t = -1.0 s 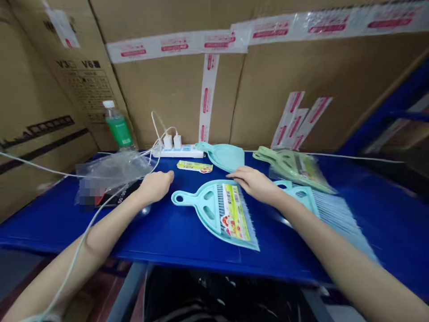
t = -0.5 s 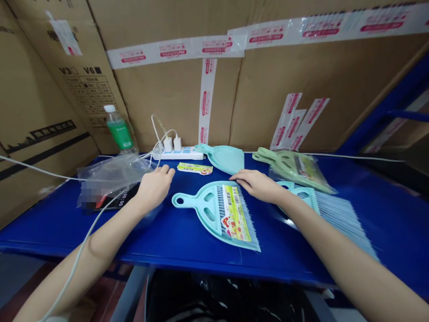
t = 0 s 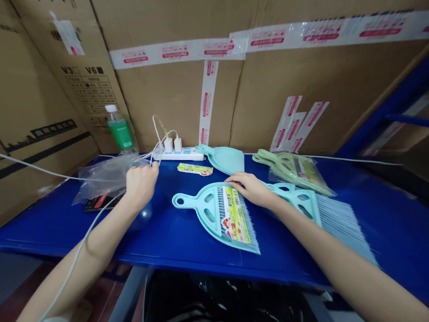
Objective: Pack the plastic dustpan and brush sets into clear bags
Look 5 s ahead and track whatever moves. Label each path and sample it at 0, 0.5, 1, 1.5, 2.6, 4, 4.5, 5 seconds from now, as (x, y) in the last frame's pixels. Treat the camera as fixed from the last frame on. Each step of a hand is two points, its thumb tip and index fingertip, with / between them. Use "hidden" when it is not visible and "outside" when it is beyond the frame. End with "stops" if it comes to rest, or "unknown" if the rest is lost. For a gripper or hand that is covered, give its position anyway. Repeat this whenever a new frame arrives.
light blue dustpan and brush set with yellow label: (223, 213) (237, 207) (237, 197) (237, 200) (233, 213) (225, 212) (217, 214) (213, 215)
clear plastic bag: (118, 177) (135, 185) (162, 195) (169, 200) (179, 199) (195, 213) stops
left hand: (147, 174)/(152, 172) (171, 195)/(176, 195) (193, 230)/(190, 231) (192, 215)/(203, 212) (197, 207)/(201, 212) (171, 192)/(173, 198) stops
right hand: (228, 182)/(222, 188) (242, 175)/(239, 182) (248, 168)/(243, 176) (247, 171)/(244, 179) (240, 176)/(237, 185) (237, 178)/(234, 186) (231, 182)/(230, 189) (231, 178)/(221, 183)

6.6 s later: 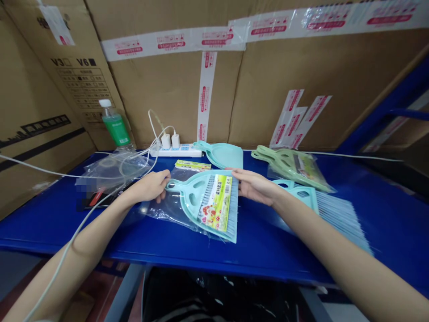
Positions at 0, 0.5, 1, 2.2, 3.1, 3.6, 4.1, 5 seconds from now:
light blue dustpan and brush set with yellow label: (206, 200) (203, 196) (200, 195) (196, 197) (198, 197) (211, 200) (211, 197) (212, 194)
clear plastic bag: (188, 203) (187, 198) (195, 199) (204, 205) (208, 208) (217, 219) (217, 213) (213, 207)
left hand: (169, 180)/(168, 186) (164, 181)/(164, 185) (162, 180)/(162, 185) (160, 178)/(161, 183) (197, 232)/(204, 229) (188, 222)/(196, 235) (185, 206)/(187, 217) (191, 219)/(195, 219)
right hand: (227, 173)/(218, 172) (227, 182)/(220, 170) (226, 190)/(220, 169) (235, 196)/(220, 169) (229, 181)/(217, 181) (247, 207)/(231, 196) (240, 212)/(223, 175) (233, 206)/(223, 173)

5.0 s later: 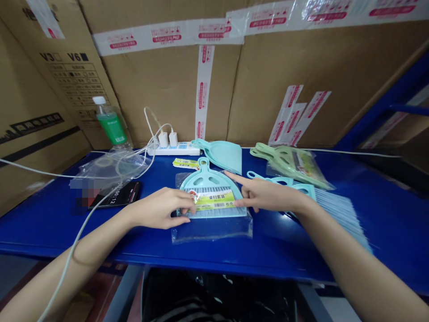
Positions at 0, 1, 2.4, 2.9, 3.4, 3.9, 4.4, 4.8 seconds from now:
clear plastic bag: (212, 207) (213, 206) (215, 208) (215, 203) (215, 199) stops
left hand: (189, 219)/(193, 219) (193, 219)/(187, 225) (189, 270)/(194, 233) (193, 220)/(189, 228) (193, 210)/(186, 216) (189, 214)/(184, 219) (191, 205)/(185, 212) (189, 204)/(183, 211)
right hand: (232, 204)/(222, 171) (231, 189)/(225, 167) (234, 204)/(225, 172) (237, 222)/(220, 177) (239, 222)/(218, 176) (241, 217)/(216, 182) (231, 208)/(214, 192) (237, 211)/(223, 201)

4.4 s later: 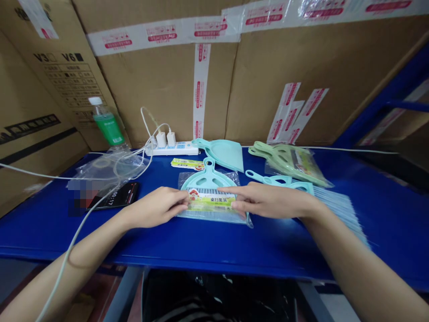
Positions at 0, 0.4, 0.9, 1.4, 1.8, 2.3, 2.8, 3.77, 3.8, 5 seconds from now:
left hand: (189, 205)/(183, 213) (187, 205)/(181, 212) (183, 206)/(182, 210) (179, 202)/(188, 201) (178, 203)/(196, 203) (181, 197)/(194, 201) (186, 201)/(207, 200) (187, 201)/(203, 201) (187, 201)/(203, 201) (189, 196)/(181, 200)
right hand: (229, 208)/(212, 192) (236, 211)/(221, 201) (235, 204)/(227, 202) (235, 196)/(236, 202) (236, 196)/(237, 203) (243, 202)/(232, 202) (217, 201)/(204, 202) (231, 200)/(215, 207) (232, 199)/(215, 207) (233, 195)/(237, 206)

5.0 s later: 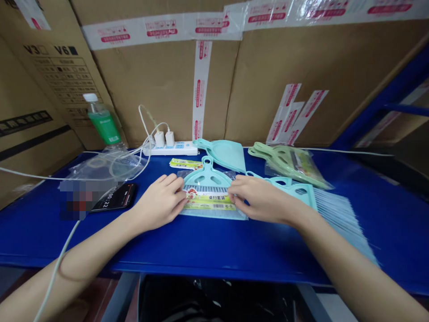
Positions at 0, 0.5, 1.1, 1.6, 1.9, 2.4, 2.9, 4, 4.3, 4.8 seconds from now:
left hand: (188, 198)/(180, 202) (196, 210)/(204, 203) (195, 209)/(206, 201) (187, 209)/(199, 203) (179, 202)/(193, 202) (164, 196)/(184, 203) (170, 193)/(178, 202) (182, 207)/(201, 205) (182, 207)/(201, 205) (188, 207)/(207, 204)
right hand: (233, 197)/(237, 208) (222, 204)/(207, 204) (226, 205)/(209, 208) (230, 203)/(211, 209) (238, 201)/(219, 209) (253, 199)/(234, 209) (249, 199)/(242, 208) (237, 202)/(252, 206) (243, 203)/(255, 203) (221, 205)/(209, 209)

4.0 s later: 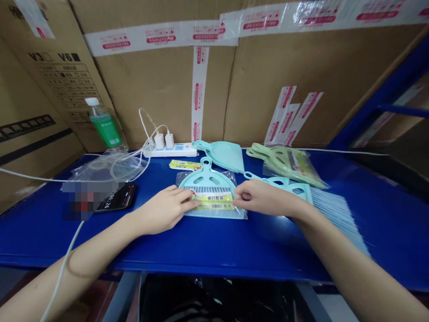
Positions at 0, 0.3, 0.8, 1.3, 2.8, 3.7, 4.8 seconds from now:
left hand: (182, 207)/(200, 205) (182, 207)/(200, 205) (187, 207)/(206, 204) (184, 203)/(201, 204) (171, 197)/(177, 203) (170, 198)/(177, 203) (174, 197)/(176, 196)
right hand: (235, 202)/(250, 205) (241, 203)/(252, 202) (220, 205)/(208, 209) (233, 201)/(217, 210) (247, 196)/(236, 210) (240, 198)/(240, 208) (225, 202)/(221, 165)

